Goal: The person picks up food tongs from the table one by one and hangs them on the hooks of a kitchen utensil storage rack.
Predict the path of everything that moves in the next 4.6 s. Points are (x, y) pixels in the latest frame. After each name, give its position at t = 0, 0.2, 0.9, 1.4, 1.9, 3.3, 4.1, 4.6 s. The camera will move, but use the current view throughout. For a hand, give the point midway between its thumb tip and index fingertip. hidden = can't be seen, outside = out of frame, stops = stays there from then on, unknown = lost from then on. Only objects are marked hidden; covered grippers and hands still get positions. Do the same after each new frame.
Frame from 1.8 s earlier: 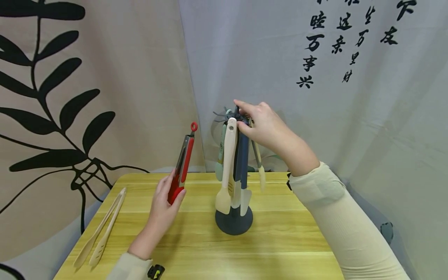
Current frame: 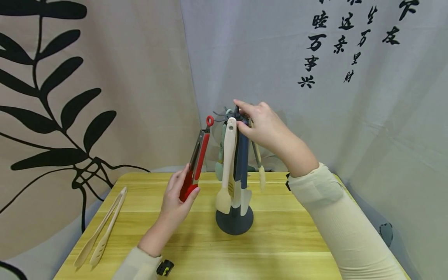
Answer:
red and steel tongs: (197, 160) (199, 160) (204, 159) (209, 157) (212, 156) (228, 155) stops
left hand: (190, 177) (192, 177) (197, 177) (202, 176) (206, 175) (211, 178) (207, 180) (196, 186)

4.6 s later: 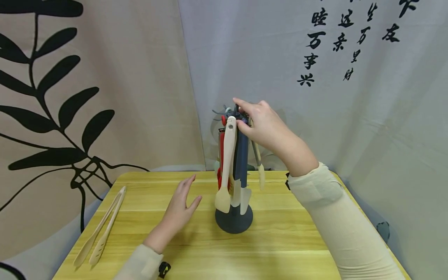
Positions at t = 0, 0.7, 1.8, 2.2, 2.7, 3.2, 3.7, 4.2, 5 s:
cream plastic tongs: (103, 226) (103, 226) (109, 219) (109, 219) (109, 219) (109, 220) (111, 218) (117, 210) (122, 193)
left hand: (195, 185) (146, 205) (105, 224) (102, 233) (101, 234) (102, 232) (102, 233) (106, 222) (115, 209)

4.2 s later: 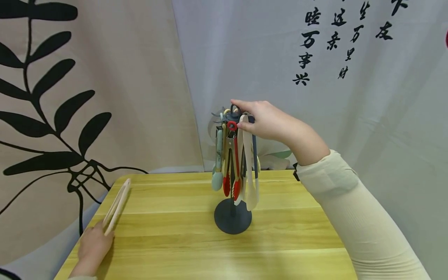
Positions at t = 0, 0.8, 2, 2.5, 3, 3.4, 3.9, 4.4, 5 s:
cream plastic tongs: (114, 212) (120, 196) (141, 176) (143, 171) (153, 162) (163, 156) (173, 151) (183, 147) (191, 146)
left hand: (104, 225) (113, 211) (139, 190) (142, 187) (152, 181) (161, 177) (171, 172) (179, 169) (186, 168)
right hand: (230, 113) (230, 113) (229, 113) (228, 112) (225, 112) (227, 111) (226, 110) (224, 110) (220, 111)

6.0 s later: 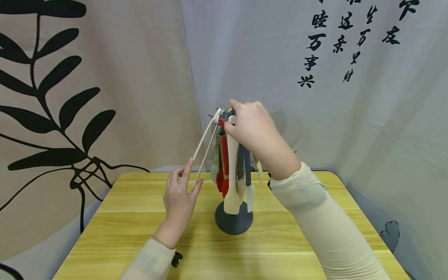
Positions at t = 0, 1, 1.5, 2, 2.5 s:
left hand: (194, 170) (201, 175) (204, 180) (201, 184) (192, 187)

